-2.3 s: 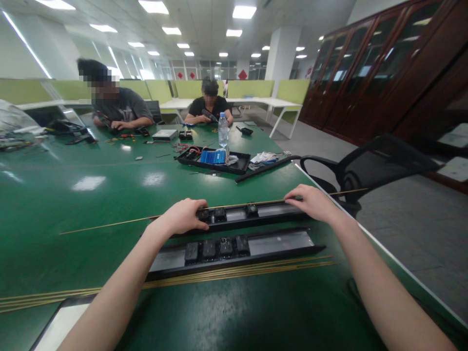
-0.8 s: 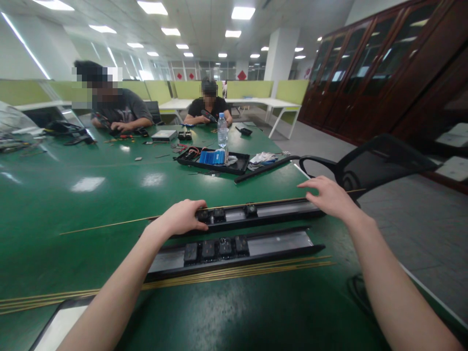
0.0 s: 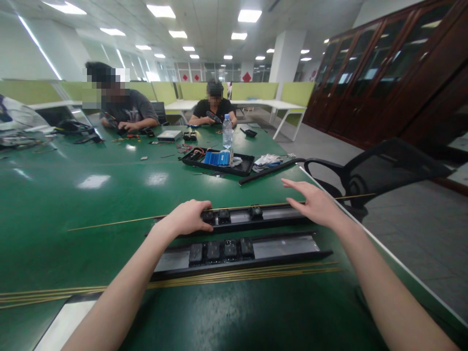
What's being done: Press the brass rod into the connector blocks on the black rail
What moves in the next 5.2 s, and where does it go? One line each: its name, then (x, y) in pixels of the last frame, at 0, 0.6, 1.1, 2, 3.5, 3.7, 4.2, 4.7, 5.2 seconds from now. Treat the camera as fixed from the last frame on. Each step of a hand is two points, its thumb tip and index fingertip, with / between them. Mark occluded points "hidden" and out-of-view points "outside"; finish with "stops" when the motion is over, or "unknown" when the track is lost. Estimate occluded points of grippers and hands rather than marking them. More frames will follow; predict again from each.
right hand: (289, 198)/(281, 180) (287, 200)/(278, 183) (285, 201)/(275, 184) (279, 199)/(268, 185) (269, 208)/(259, 206) (267, 208)/(259, 206) (270, 208)/(260, 206) stops

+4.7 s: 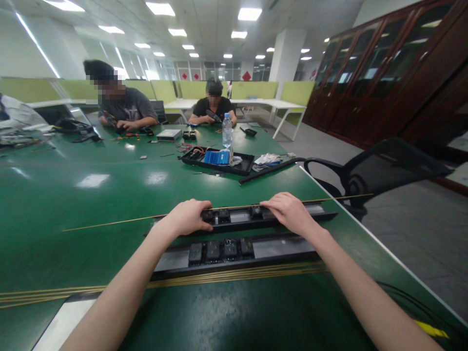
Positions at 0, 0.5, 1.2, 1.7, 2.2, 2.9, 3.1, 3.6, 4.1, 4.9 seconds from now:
right hand: (269, 207)/(261, 205) (270, 205)/(263, 205) (278, 204)/(275, 205) (285, 204)/(282, 204) (292, 203)/(288, 203) (295, 202)/(292, 203) (297, 202)/(293, 203) (300, 202)/(297, 203) (303, 201)/(301, 202) (312, 201)/(310, 202)

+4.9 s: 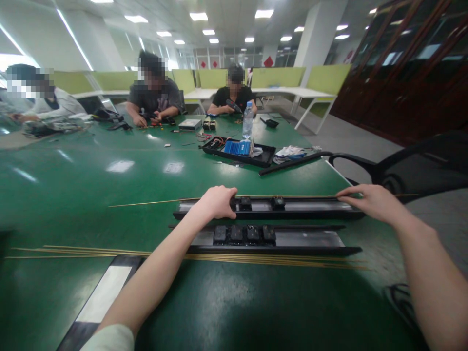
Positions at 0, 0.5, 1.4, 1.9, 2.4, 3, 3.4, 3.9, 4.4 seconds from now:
right hand: (340, 197)/(338, 198) (345, 197)/(344, 198) (320, 185)/(323, 158) (291, 201)/(276, 189) (289, 200)/(274, 195) (289, 201)/(275, 196) (292, 200)/(276, 196) stops

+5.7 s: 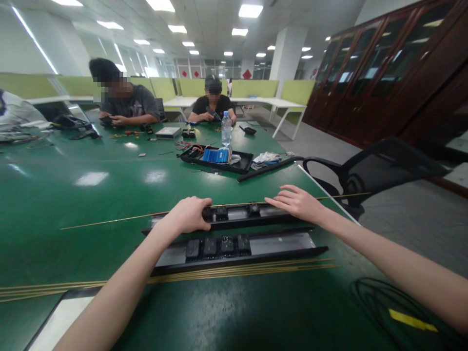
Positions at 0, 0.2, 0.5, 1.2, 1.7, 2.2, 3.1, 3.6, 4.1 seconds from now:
right hand: (282, 201)/(265, 199) (286, 201)/(269, 199) (289, 201)/(273, 199) (296, 201)/(285, 198) (302, 202)/(290, 197) (309, 202)/(297, 198) (326, 200)/(319, 194) (320, 189)/(313, 180) (287, 195)/(281, 190)

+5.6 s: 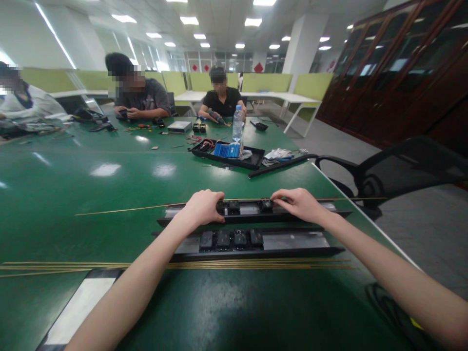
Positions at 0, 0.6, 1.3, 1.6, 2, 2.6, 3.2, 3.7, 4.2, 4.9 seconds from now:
right hand: (275, 200)/(271, 201) (278, 201)/(276, 202) (287, 201)/(283, 201) (291, 200)/(288, 201) (296, 200)/(292, 201) (300, 201)/(297, 201) (308, 200)/(306, 201) (314, 200)/(312, 200) (325, 200)/(323, 200) (349, 189)/(344, 182)

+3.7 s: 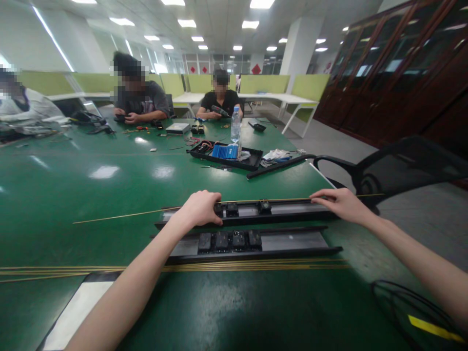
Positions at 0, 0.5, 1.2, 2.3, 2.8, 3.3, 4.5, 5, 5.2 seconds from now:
right hand: (312, 200)/(310, 200) (323, 200)/(321, 200) (346, 188)/(341, 182) (303, 191)/(293, 181) (283, 198)/(276, 192) (289, 195)/(282, 188) (284, 199)/(278, 197) (274, 200)/(265, 199) (275, 200)/(267, 200)

